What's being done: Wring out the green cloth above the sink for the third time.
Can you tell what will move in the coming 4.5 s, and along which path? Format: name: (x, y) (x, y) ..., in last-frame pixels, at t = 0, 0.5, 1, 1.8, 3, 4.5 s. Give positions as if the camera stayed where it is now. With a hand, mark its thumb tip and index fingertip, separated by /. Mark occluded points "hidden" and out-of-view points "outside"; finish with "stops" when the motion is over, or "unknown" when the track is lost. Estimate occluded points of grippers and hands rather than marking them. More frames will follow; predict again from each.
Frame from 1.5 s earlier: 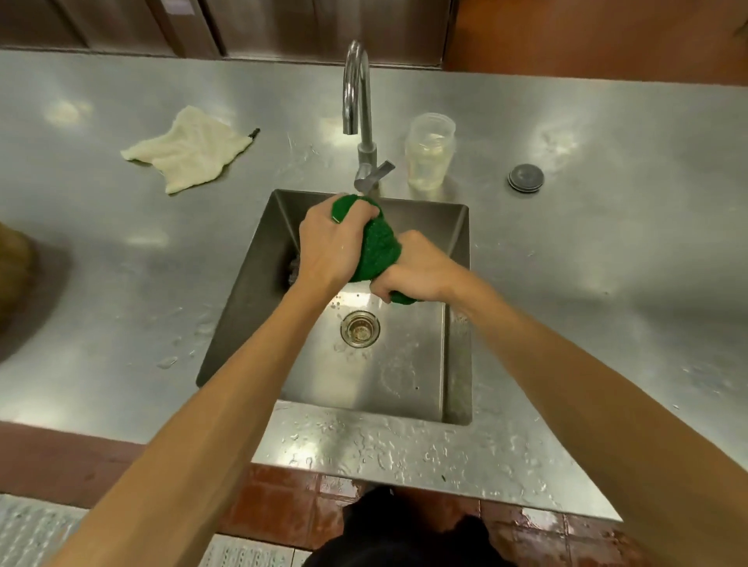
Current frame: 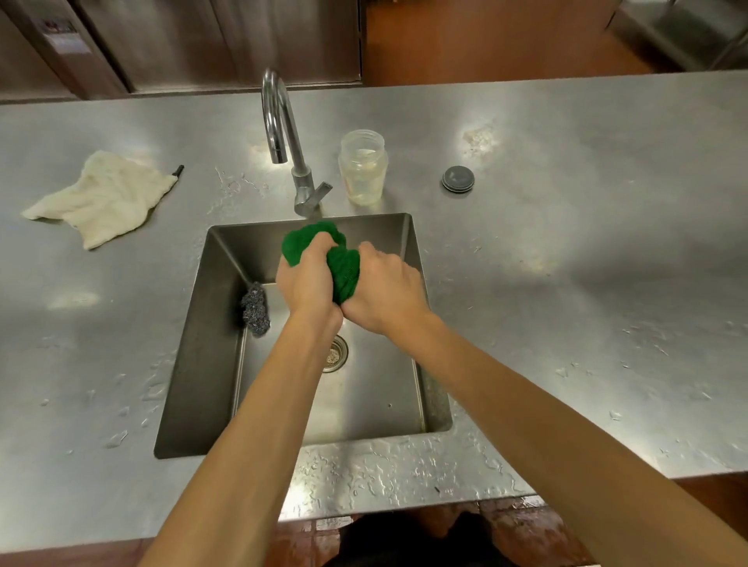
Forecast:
green cloth: (333, 260) (324, 260) (336, 269) (364, 260) (362, 303) (316, 237)
left hand: (336, 247)/(326, 239) (335, 251)/(324, 234) (314, 255)/(326, 260) (323, 249)/(353, 256) (315, 281)/(348, 317) (317, 212)/(323, 222)
right hand: (344, 292)/(357, 270) (329, 322)/(333, 305) (346, 288)/(351, 249) (394, 200)/(369, 205) (357, 265)/(368, 248) (349, 251)/(329, 193)

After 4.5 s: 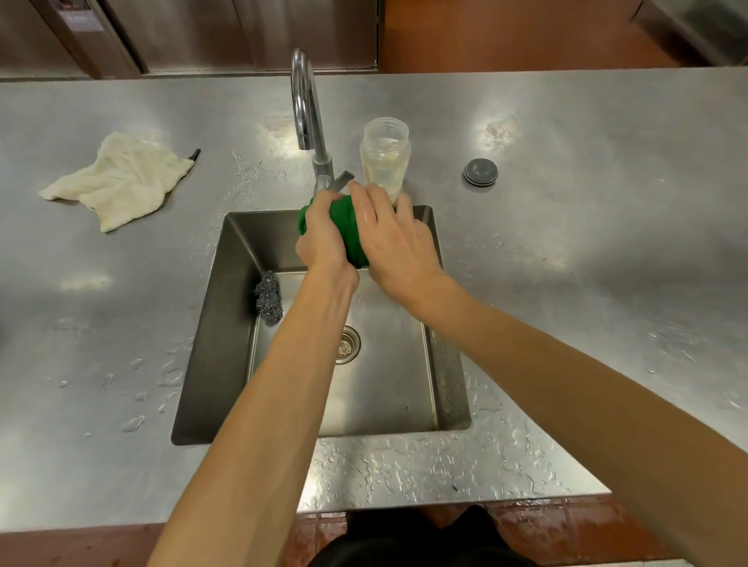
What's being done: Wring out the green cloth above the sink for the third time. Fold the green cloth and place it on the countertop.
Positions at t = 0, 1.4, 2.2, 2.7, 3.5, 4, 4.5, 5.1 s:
green cloth: (345, 228) (341, 236) (383, 341) (256, 467) outside outside outside outside
left hand: (348, 201)/(352, 212) (365, 208)/(346, 192) (349, 314)/(363, 287) (182, 415)/(172, 431) outside outside outside outside
right hand: (378, 243)/(361, 181) (312, 279)/(319, 270) (379, 361)/(417, 279) (343, 401)/(321, 376) (49, 402)/(77, 329) outside outside outside

